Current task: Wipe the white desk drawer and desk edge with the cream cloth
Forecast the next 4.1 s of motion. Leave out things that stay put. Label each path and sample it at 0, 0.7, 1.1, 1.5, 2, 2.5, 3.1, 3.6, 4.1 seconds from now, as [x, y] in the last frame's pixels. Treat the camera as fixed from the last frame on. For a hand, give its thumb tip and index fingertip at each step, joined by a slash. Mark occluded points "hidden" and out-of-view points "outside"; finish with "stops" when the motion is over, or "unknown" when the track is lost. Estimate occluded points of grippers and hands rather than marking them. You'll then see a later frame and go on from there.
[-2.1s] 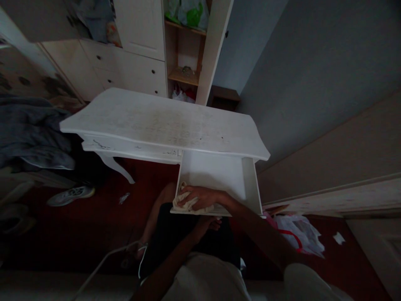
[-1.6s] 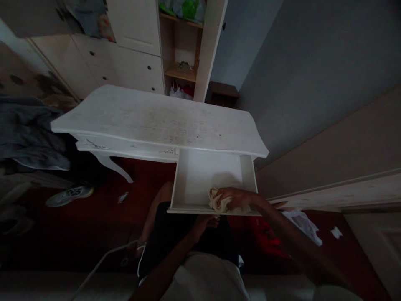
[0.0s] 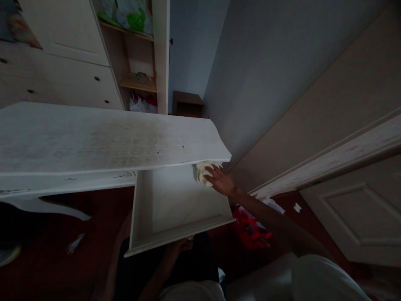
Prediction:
cream cloth: [206, 172] [211, 208] [203, 197] [196, 178] [164, 185] [165, 194] [168, 206] [165, 207] [185, 209]
white desk drawer: [177, 205] [178, 205] [179, 203] [179, 203] [184, 201] [186, 201] stops
right hand: [211, 182]/[202, 178] [215, 218]/[208, 203] [203, 196]/[206, 183] [194, 175]/[199, 167] [157, 188]/[155, 179] unknown

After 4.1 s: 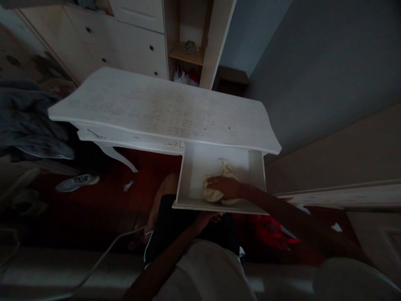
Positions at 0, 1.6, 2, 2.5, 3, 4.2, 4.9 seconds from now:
cream cloth: [219, 186] [192, 150] [216, 154] [227, 171] [239, 188] [190, 171] [216, 159]
right hand: [222, 198]/[206, 188] [196, 144]/[205, 141] [227, 148]/[228, 147] unknown

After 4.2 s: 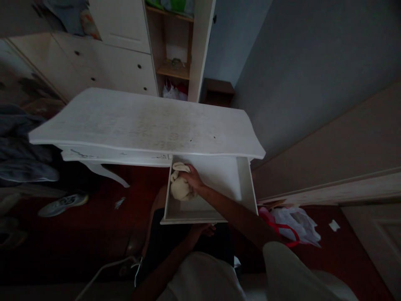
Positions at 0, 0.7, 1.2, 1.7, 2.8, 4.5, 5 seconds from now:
cream cloth: [181, 183] [207, 168] [232, 179] [240, 206] [201, 160] [226, 133] [226, 133]
right hand: [180, 172]/[181, 166] [215, 168]/[210, 159] [235, 178]/[233, 175] [236, 208]/[235, 202] [201, 152]/[200, 143] [251, 140]/[255, 138] [250, 139]/[255, 142]

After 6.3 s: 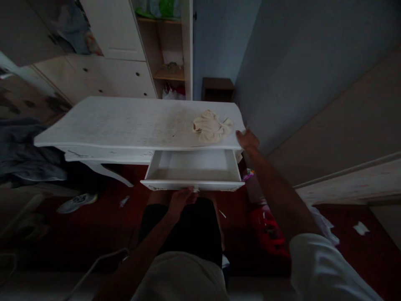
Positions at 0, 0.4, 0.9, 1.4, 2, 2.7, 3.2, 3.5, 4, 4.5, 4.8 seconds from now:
cream cloth: [211, 127] [211, 127] [211, 127] [211, 127] [211, 127] [211, 127] [204, 126] [184, 162] [175, 161] [166, 159] [162, 162]
white desk drawer: [194, 170] [196, 161] [197, 155] [197, 155] [193, 156] stops
left hand: [194, 188]/[195, 192] [196, 170]/[197, 171] [196, 154]/[196, 156] [194, 154]/[195, 158] [138, 126]/[138, 121] [131, 129]/[135, 128] stops
right hand: [237, 131]/[244, 134] [237, 131]/[244, 134] [237, 132]/[244, 134] [237, 132]/[244, 134] [237, 132]/[243, 135] [228, 125]/[234, 121] [200, 126]/[206, 121] [185, 162]/[188, 152] [175, 160]/[180, 153] [168, 161]/[170, 153] [167, 166]/[164, 158]

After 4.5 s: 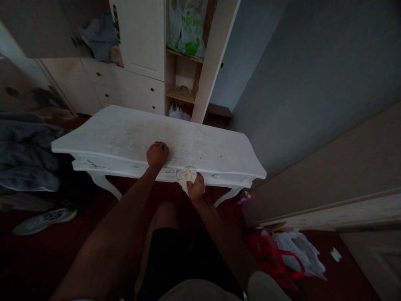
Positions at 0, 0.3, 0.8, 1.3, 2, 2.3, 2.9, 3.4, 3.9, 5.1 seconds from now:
cream cloth: [187, 178] [183, 181] [221, 184] [229, 191] [217, 194] [200, 201] [190, 191] [212, 190] [249, 190] [234, 156]
right hand: [189, 180]/[192, 173] [188, 185]/[186, 176] [229, 191]/[225, 182] [239, 184]/[239, 178] [219, 191]/[218, 183] [206, 193]/[207, 188] [202, 175]/[201, 175] [223, 178]/[219, 176] [259, 184]/[257, 181] [236, 170]/[240, 155]

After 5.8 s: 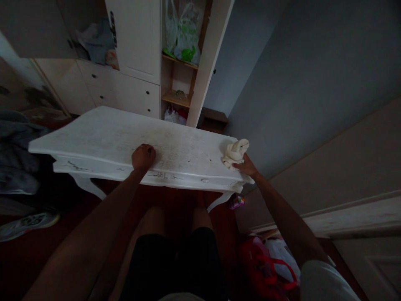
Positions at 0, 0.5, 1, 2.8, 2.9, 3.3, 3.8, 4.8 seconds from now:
cream cloth: [235, 152] [223, 156] hidden [223, 156] stops
right hand: [234, 163]/[239, 155] [243, 151]/[241, 150] unknown

